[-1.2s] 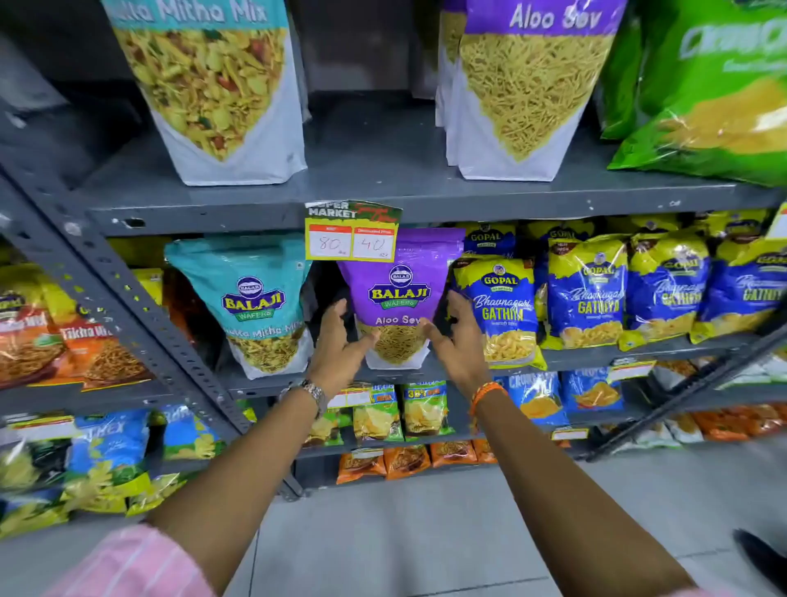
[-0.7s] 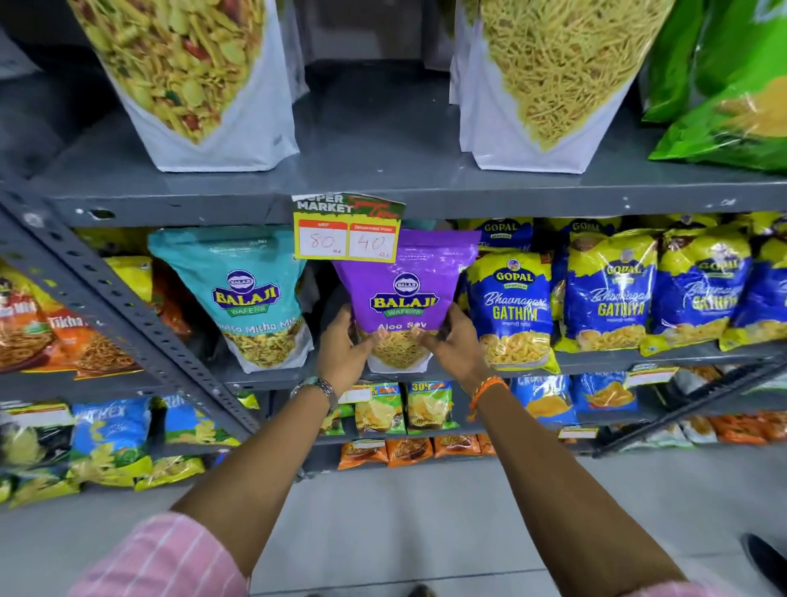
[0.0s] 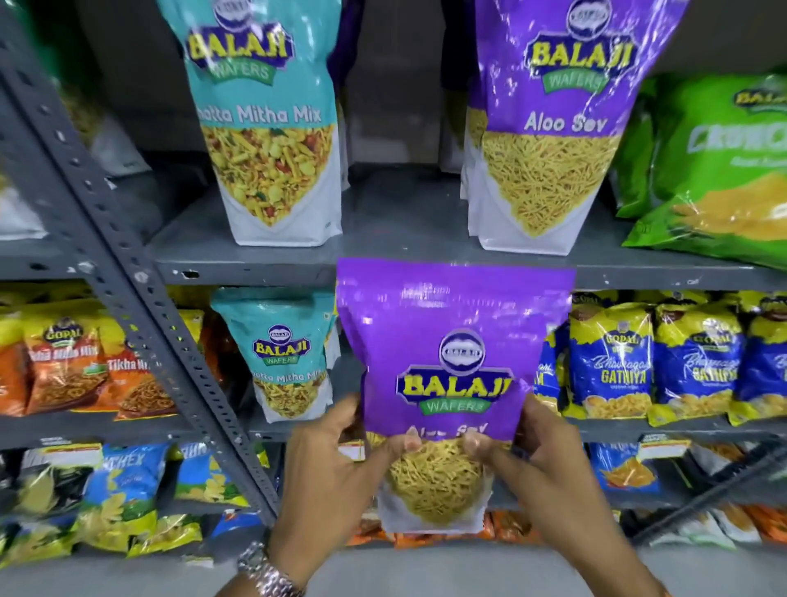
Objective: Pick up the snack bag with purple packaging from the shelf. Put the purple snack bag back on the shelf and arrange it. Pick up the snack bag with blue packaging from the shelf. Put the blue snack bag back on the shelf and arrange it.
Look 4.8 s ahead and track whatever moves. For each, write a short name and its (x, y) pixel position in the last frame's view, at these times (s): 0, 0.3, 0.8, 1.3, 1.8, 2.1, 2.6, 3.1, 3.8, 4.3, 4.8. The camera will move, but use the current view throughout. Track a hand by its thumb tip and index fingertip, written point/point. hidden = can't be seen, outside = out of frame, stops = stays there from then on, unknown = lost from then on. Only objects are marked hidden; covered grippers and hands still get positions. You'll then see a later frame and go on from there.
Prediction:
purple Balaji Aloo Sev bag: (445, 394) (438, 163) (415, 99) (409, 116) stops
teal Balaji Khatta Mitha Mix bag: (262, 108) (262, 108) (262, 108) (262, 108) (263, 99) (247, 107) (181, 188) (330, 416) (403, 353) (407, 354) (398, 361)
left hand: (422, 440)/(402, 403) (407, 213)/(376, 181) (396, 132)/(356, 118) (232, 133)/(204, 106) (264, 176)/(239, 171) (237, 184)/(211, 178) (140, 245)/(121, 226) (302, 498)/(291, 436) (388, 402)/(372, 373) (386, 395)/(370, 367) (368, 396)/(358, 362)
right hand: (464, 442)/(471, 409) (469, 230)/(470, 197) (423, 138)/(450, 121) (439, 138)/(481, 112) (301, 210)/(335, 148) (275, 190)/(314, 172) (191, 258)/(242, 210) (331, 489)/(361, 431) (418, 403)/(435, 366) (417, 399)/(435, 364) (464, 357)/(493, 332)

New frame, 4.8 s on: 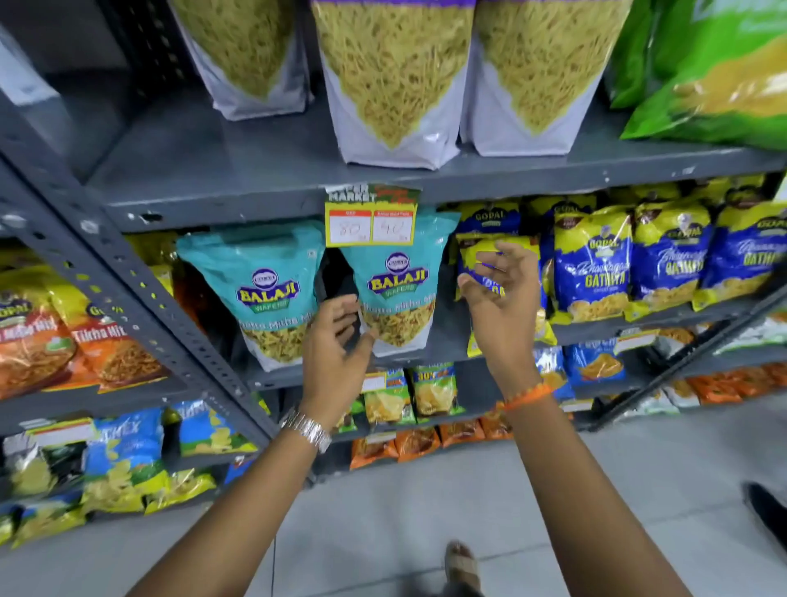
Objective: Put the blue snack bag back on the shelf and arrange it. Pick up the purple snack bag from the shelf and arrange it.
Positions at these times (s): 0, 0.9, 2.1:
purple Balaji Aloo Sev bag: (395, 68) outside outside
left hand: (372, 330)/(357, 297) (367, 102)/(348, 69) (211, 117)/(157, 76)
right hand: (467, 277)/(495, 248) (422, 105)/(447, 48) (260, 100)/(293, 56)

